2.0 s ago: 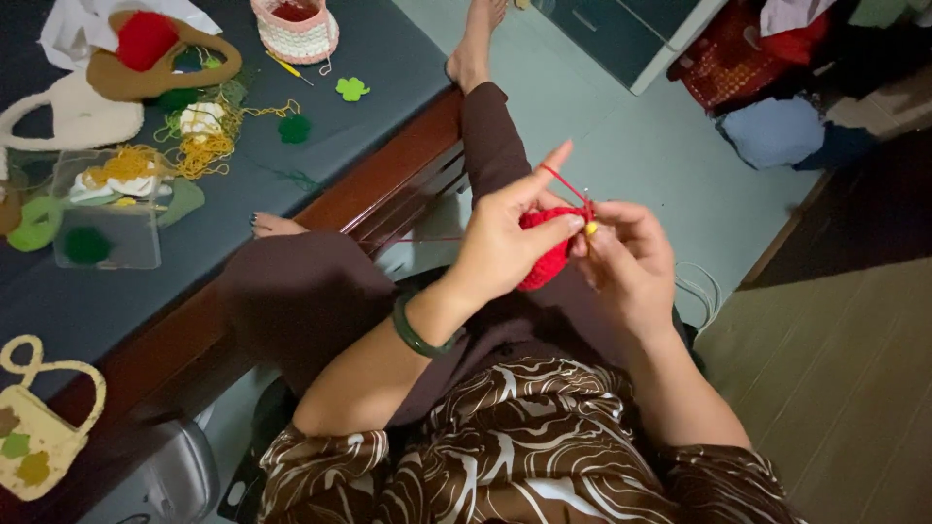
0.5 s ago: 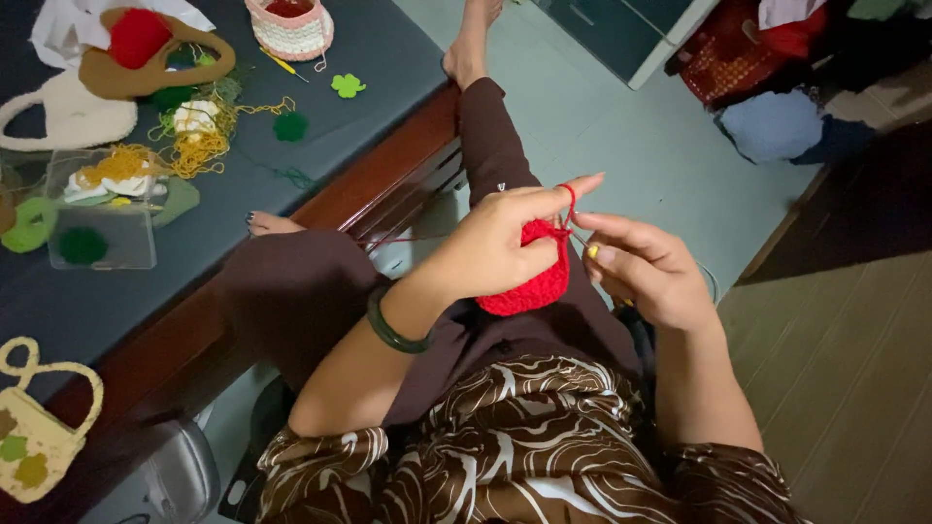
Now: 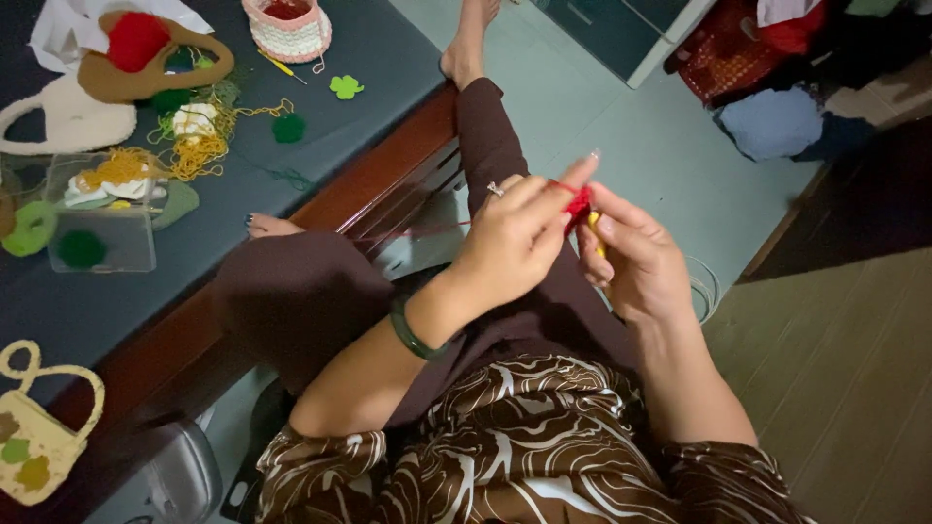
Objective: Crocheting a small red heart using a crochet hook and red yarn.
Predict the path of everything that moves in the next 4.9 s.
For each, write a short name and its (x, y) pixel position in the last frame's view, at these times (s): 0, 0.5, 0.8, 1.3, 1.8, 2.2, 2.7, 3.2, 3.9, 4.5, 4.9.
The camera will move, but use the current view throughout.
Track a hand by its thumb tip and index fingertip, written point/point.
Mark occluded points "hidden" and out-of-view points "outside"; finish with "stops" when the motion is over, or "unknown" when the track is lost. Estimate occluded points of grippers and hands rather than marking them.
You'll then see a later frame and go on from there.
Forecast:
red crocheted heart piece: (577, 204) (540, 238) (542, 220) (544, 238) (535, 209) (548, 256) (548, 255) (545, 243) stops
yellow-handled crochet hook: (594, 223) (577, 225) (568, 221) (573, 206) (560, 206) (593, 235) (593, 234) (587, 227) (572, 215) stops
left hand: (567, 216)/(586, 192) (550, 231)/(571, 160) (550, 222)/(573, 174) (566, 217)/(550, 137) (543, 215)/(560, 171) (564, 243)/(579, 200) (565, 245)/(578, 202) (559, 240)/(571, 199) (558, 239)/(572, 200) (555, 230)/(571, 190) (554, 227)/(569, 190)
right hand: (598, 223)/(590, 187) (614, 243)/(586, 228) (610, 235)/(580, 225) (588, 225)/(582, 205) (602, 228)/(572, 210) (601, 240)/(588, 213) (600, 242)/(589, 218) (597, 236)/(581, 215) (606, 235)/(579, 215) (611, 239)/(583, 221) (615, 239)/(583, 218)

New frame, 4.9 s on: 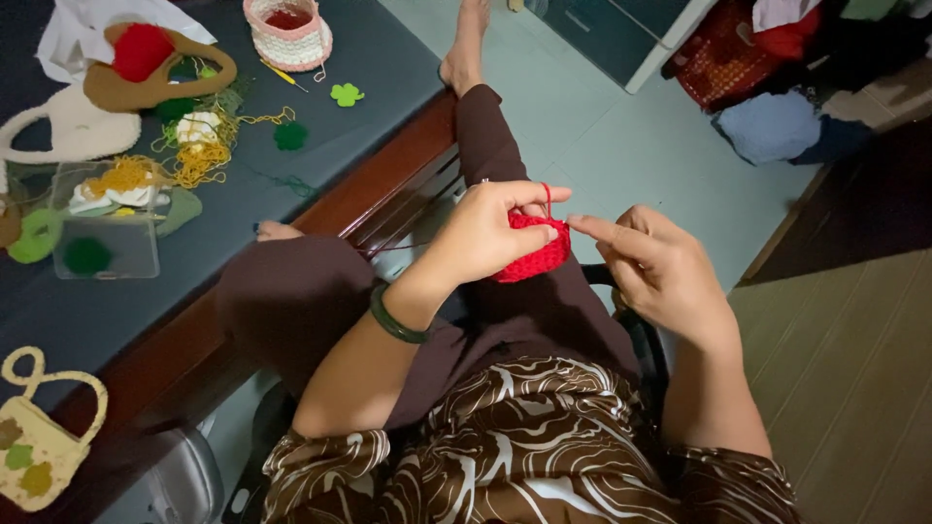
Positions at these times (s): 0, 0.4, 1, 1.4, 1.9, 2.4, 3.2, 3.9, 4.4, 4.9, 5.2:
red crocheted heart piece: (536, 249) (545, 250) (554, 250) (556, 249) (556, 232) (551, 253) (547, 248) (538, 250) (547, 265) (550, 259) (550, 257)
yellow-handled crochet hook: (569, 224) (597, 231) (600, 235) (599, 236) (607, 238) (599, 235) (598, 241) (581, 240) (596, 245) (591, 231) (595, 236)
left hand: (551, 232)/(566, 195) (552, 230)/(568, 197) (560, 231)/(574, 176) (567, 242)/(564, 142) (584, 241)/(556, 187) (565, 226)/(577, 217) (563, 229)/(569, 228) (555, 234)/(557, 232) (566, 240)/(575, 225) (563, 222)/(573, 233) (561, 208)/(568, 222)
right hand: (611, 243)/(579, 223) (618, 243)/(582, 215) (606, 240)/(583, 207) (606, 238)/(585, 211) (622, 249)/(600, 220) (612, 246)/(588, 215) (613, 255)/(582, 231) (602, 256)/(572, 234) (602, 255)/(584, 227) (595, 243)/(585, 210) (578, 247)/(576, 218)

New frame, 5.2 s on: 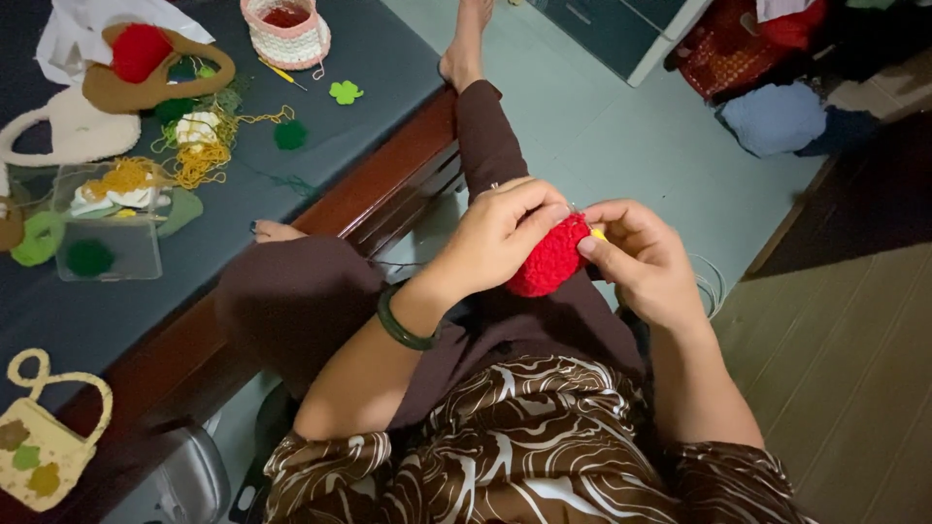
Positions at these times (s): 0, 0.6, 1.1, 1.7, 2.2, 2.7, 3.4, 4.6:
left hand: (561, 205)/(568, 219) (523, 193)/(559, 208) (572, 242)/(575, 217) (571, 242)/(577, 225) (574, 246)/(575, 205) (574, 246)/(572, 193) (576, 247)/(572, 221) (561, 236)/(565, 222)
right hand: (578, 244)/(576, 215) (598, 238)/(597, 203) (595, 237)/(592, 207) (598, 240)/(587, 213) (597, 244)/(591, 209) (601, 242)/(592, 210) (602, 241)/(594, 213) (611, 242)/(585, 219)

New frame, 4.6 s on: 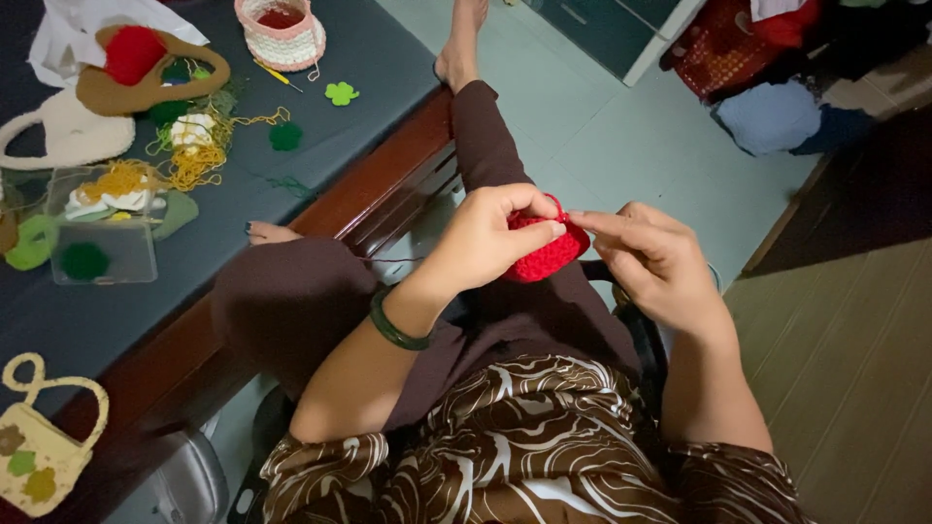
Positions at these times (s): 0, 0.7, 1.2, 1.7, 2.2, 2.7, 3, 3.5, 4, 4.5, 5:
red crocheted heart piece: (548, 249) (546, 248) (545, 251) (549, 254) (554, 250) (556, 247) (577, 238) (552, 253) (559, 229) (545, 250) (545, 230)
yellow-handled crochet hook: (582, 229) (583, 232) (590, 233) (579, 227) (587, 223) (581, 227) (606, 232) (587, 216) (590, 223) (574, 236) (565, 223)
left hand: (556, 236)/(561, 222) (554, 239)/(559, 229) (557, 243)/(564, 222) (567, 242)/(568, 193) (554, 209)/(565, 179) (555, 217)/(571, 190) (571, 223)/(596, 195) (564, 244)/(576, 166) (560, 228)/(573, 155) (549, 244)/(579, 186) (545, 230)/(579, 188)
right hand: (607, 241)/(580, 219) (592, 241)/(572, 220) (589, 241)/(576, 214) (588, 237)/(573, 218) (595, 234)/(576, 218) (586, 234)/(571, 205) (608, 228)/(602, 199) (613, 230)/(599, 208) (594, 234)/(588, 209) (604, 250)/(586, 235) (610, 243)/(578, 228)

